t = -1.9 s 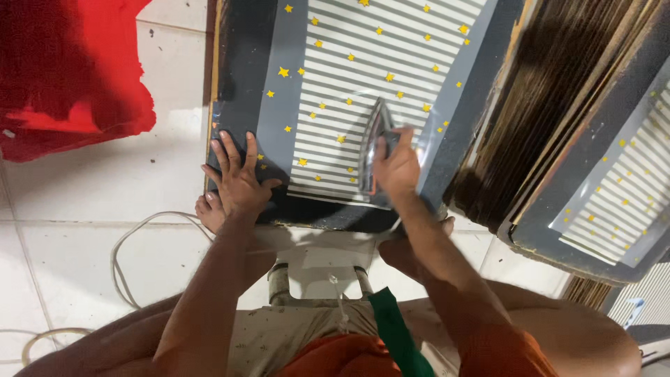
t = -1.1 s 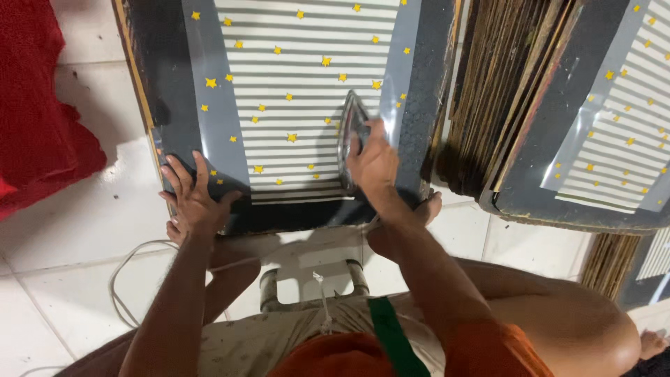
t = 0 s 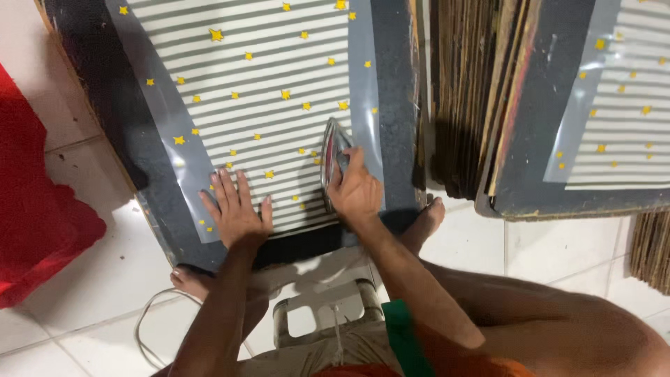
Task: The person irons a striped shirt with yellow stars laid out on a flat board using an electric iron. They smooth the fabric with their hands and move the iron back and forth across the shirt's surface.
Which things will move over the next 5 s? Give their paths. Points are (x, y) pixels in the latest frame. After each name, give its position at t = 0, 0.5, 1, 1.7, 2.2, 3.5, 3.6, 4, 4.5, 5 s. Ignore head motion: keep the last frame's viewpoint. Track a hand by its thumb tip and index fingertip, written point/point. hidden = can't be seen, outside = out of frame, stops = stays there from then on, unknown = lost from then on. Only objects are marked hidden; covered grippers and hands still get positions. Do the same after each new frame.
chrome electric iron with white cord: (337, 168) (339, 91) (340, 91) (324, 76) (309, 91) (254, 69) (254, 70) (255, 69) (245, 81) (218, 85)
left hand: (268, 196)/(240, 171) (270, 199)/(242, 172) (271, 200)/(243, 173) (268, 199)/(239, 173) (266, 200)/(239, 172) (238, 197)/(216, 172) (238, 198)/(215, 172) (236, 198)/(214, 173) (235, 199)/(212, 173) (220, 196)/(211, 176)
right hand: (337, 164)/(348, 154) (335, 70)/(347, 59) (338, 69)/(350, 58) (312, 57)/(324, 42) (296, 70)/(309, 54) (228, 49)/(234, 33) (228, 50)/(235, 32) (228, 48)/(235, 32) (218, 60)/(230, 47) (187, 78)/(197, 52)

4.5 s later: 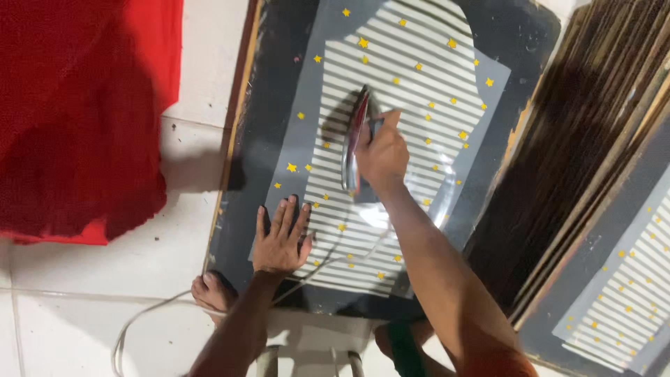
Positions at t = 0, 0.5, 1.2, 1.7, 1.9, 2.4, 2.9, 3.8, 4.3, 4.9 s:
chrome electric iron with white cord: (363, 143) (340, 136) (361, 94) (366, 79) (368, 79) (376, 79) (376, 79) (414, 72) stops
left hand: (310, 235)/(309, 206) (304, 228)/(306, 208) (313, 201)/(306, 171) (313, 200)/(306, 170) (311, 200)/(306, 169) (307, 200)/(299, 178) (353, 80)/(328, 63) (423, 52)/(410, 23) (423, 62)/(405, 30) (426, 61)/(409, 34)
right hand: (368, 126)/(380, 121) (335, 126)/(352, 111) (361, 73)/(387, 60) (378, 46)/(392, 41) (387, 53)/(388, 39) (488, 143)/(500, 132) (471, 165)/(491, 155) stops

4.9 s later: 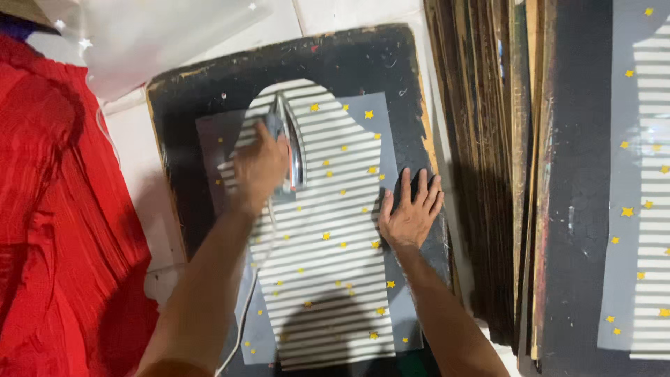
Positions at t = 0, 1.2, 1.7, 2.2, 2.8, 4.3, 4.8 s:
chrome electric iron with white cord: (284, 146) (317, 161) (313, 140) (334, 173) (338, 141) (365, 174) (373, 181)
left hand: (285, 135)/(263, 124) (325, 150)/(301, 142) (314, 126)/(289, 112) (344, 170)/(320, 160) (346, 134)/(321, 123) (374, 170)/(356, 155) (376, 182)/(367, 175)
right hand: (388, 190)/(406, 169) (389, 190)/(407, 170) (391, 192)/(408, 171) (391, 193)/(411, 170) (392, 194)/(411, 171) (403, 203)/(417, 179) (405, 205)/(417, 187)

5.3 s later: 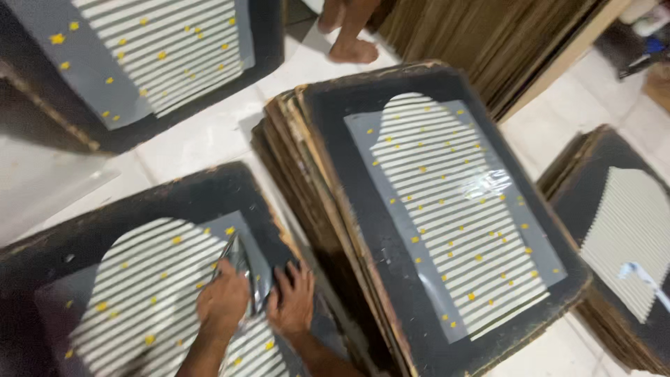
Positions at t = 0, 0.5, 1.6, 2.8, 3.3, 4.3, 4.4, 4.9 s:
chrome electric iron with white cord: (236, 276) (232, 287) (238, 352) outside (256, 376) outside stops
left hand: (240, 274)/(223, 267) (241, 282)/(219, 269) (247, 350)/(223, 347) outside (267, 361)/(239, 366) (273, 370)/(242, 371) (275, 376)/outside outside/(235, 364)
right hand: (273, 289)/(276, 269) (270, 297)/(274, 275) (271, 291)/(268, 279) (292, 330)/(292, 292) (307, 339)/(297, 293) (300, 329)/(293, 295) (299, 329)/(292, 295) (303, 325)/(291, 294)

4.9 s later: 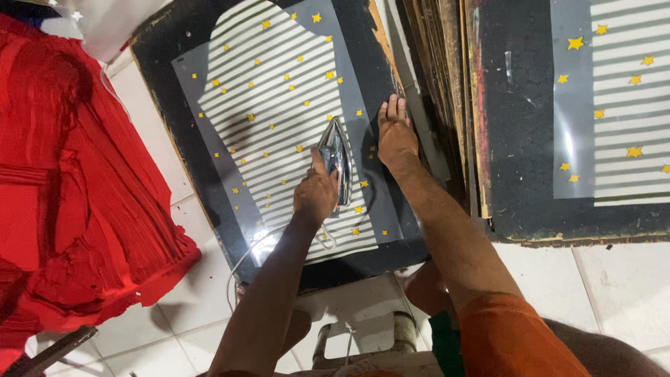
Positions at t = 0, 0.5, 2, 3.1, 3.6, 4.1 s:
chrome electric iron with white cord: (334, 165) (339, 196) (341, 206) (340, 227) (285, 242) (269, 241)
left hand: (336, 172)/(312, 148) (342, 208)/(320, 181) (352, 220)/(328, 190) (355, 236)/(328, 214) (292, 249)/(261, 237) (272, 248)/(245, 237)

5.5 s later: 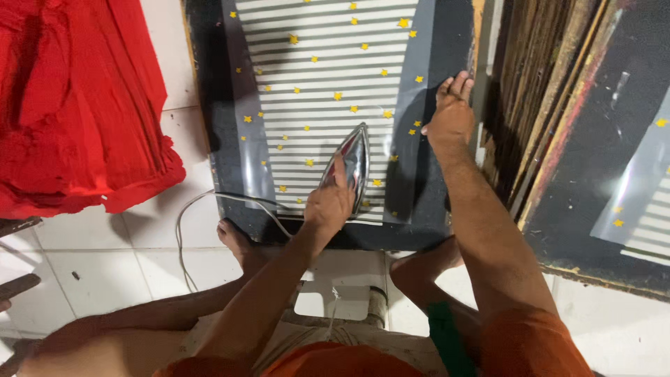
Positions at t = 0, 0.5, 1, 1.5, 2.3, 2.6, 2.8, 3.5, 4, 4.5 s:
chrome electric iron with white cord: (347, 174) (362, 181) (360, 185) (352, 176) (264, 152) (272, 139) (258, 108) (328, 110) (285, 49) (342, 83)
left hand: (353, 191)/(338, 155) (369, 200)/(353, 166) (372, 201)/(352, 165) (266, 227)/(267, 230) (244, 227)/(227, 195) (253, 220)/(239, 194) (248, 213)/(239, 199) (237, 139)/(220, 117) (242, 139)/(225, 116) (243, 140)/(225, 117)
right hand: (422, 130)/(448, 77) (420, 130)/(444, 77) (437, 114)/(445, 90) (356, 174)/(378, 162) (259, 148)/(270, 133) (267, 126)/(279, 114) (249, 93)/(262, 79) (325, 97)/(343, 77) (278, 34)/(291, 18) (341, 73)/(359, 60)

